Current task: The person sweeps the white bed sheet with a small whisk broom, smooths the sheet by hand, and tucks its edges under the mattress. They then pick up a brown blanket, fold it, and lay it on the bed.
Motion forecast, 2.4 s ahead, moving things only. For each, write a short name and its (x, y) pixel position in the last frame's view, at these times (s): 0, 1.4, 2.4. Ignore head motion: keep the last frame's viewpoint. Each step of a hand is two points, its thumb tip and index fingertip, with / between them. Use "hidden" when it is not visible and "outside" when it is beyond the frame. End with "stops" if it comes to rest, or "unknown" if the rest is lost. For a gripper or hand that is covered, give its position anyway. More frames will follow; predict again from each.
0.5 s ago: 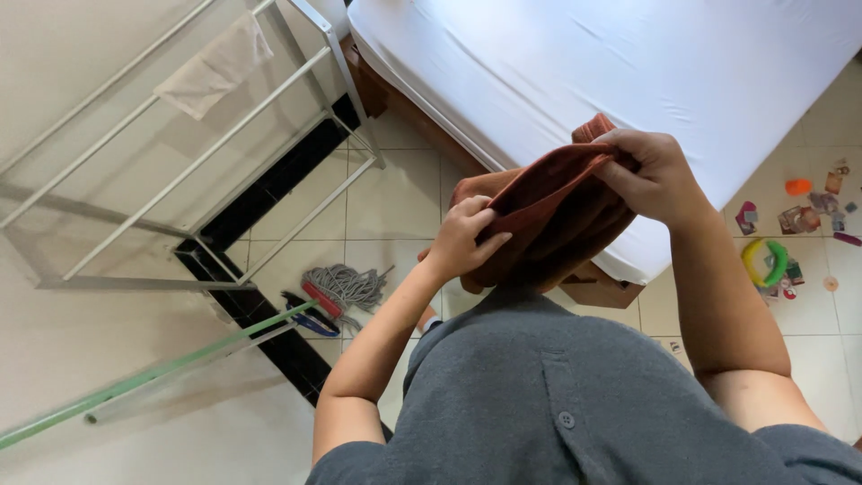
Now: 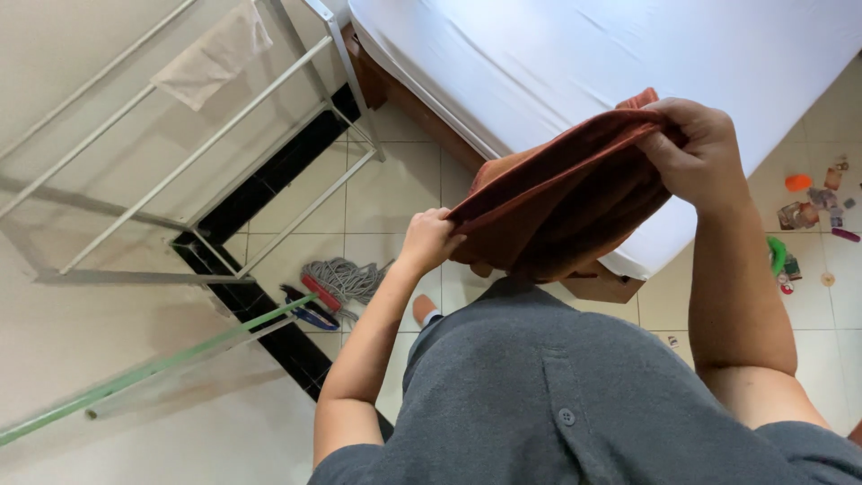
brown blanket: (563, 199) (519, 200) (454, 116)
left hand: (463, 237)/(454, 231) (477, 207)/(482, 196) (436, 121)/(421, 98)
right hand: (636, 126)/(632, 122) (556, 132)/(548, 120) (429, 55)/(418, 50)

